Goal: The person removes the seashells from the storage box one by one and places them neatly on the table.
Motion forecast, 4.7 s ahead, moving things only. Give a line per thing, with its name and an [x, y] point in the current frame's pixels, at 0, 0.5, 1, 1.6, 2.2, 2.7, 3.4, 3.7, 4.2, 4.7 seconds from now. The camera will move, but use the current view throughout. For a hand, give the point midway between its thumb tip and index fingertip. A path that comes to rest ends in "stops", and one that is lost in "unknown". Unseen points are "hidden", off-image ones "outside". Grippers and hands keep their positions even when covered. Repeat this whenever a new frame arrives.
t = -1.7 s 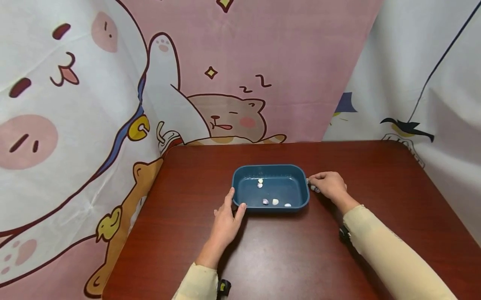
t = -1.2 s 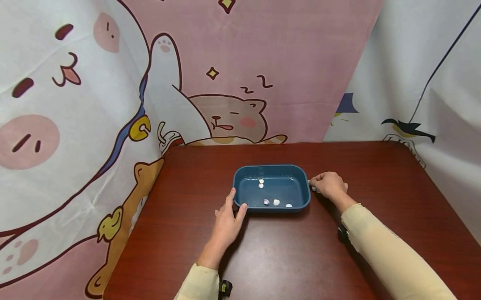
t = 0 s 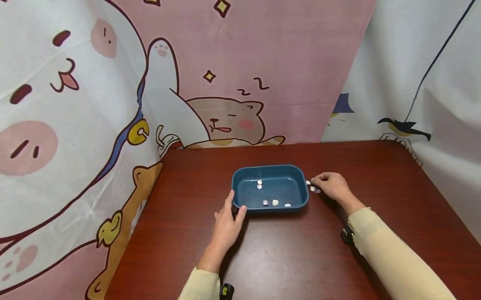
small white seashell: [259, 182] [259, 182] [259, 182] [259, 182] [259, 182] [259, 182] [253, 181] [257, 185] [260, 187] [264, 190]
right hand: [319, 182] [307, 183] [308, 181] [277, 172] [273, 170] [263, 175] [258, 186] [261, 187] [263, 187] [267, 190]

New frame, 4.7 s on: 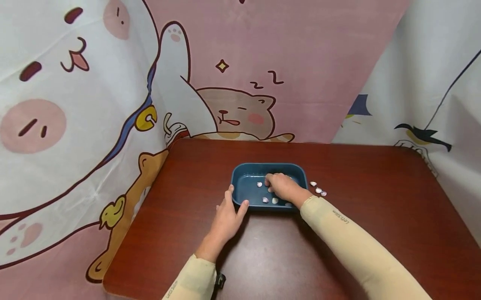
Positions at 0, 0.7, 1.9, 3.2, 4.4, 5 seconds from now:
small white seashell: [270, 189] [272, 190] [272, 193] [279, 195] [295, 199] [299, 202]
right hand: [273, 188] [275, 189] [276, 193] [285, 197] [301, 200] [304, 203]

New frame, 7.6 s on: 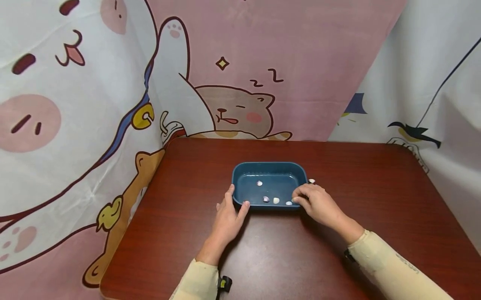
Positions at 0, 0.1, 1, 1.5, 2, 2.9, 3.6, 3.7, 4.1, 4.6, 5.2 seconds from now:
small white seashell: [293, 200] [292, 200] [280, 174] [281, 180] [309, 163] [328, 193] stops
small white seashell: [259, 183] [259, 183] [259, 183] [259, 183] [259, 183] [259, 183] [259, 183] [259, 183] [258, 183] [257, 184] [283, 167]
right hand: [299, 201] [299, 201] [285, 174] [286, 181] [315, 166] [337, 194] [335, 177] [322, 173] [260, 180] [260, 182] [288, 168]

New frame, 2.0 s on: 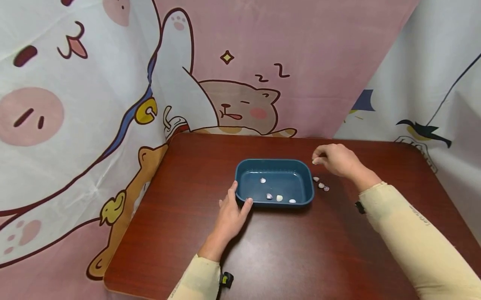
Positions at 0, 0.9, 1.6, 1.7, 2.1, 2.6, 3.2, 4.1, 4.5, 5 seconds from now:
small white seashell: [314, 162] [333, 191] stops
small white seashell: [263, 180] [263, 180] [263, 180] [263, 180] [262, 180] [260, 181] [288, 164] [340, 196] [336, 195] [335, 192]
right hand: [320, 164] [342, 193] [341, 175] [327, 171] [264, 177] [264, 180] [293, 166] [346, 196] [343, 194] [342, 191]

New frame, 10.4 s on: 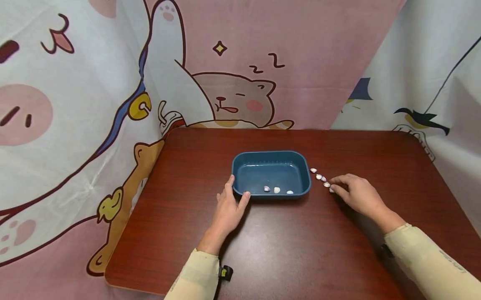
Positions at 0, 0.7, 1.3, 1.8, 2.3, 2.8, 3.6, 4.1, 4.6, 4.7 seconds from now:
cream white seashell: [277, 190] [277, 190] [277, 193] [292, 182] [338, 206] [337, 198] stops
right hand: [334, 184] [280, 192] [282, 193] [302, 186] [345, 207] [344, 202] [312, 171] [265, 191] [270, 193] [270, 193]

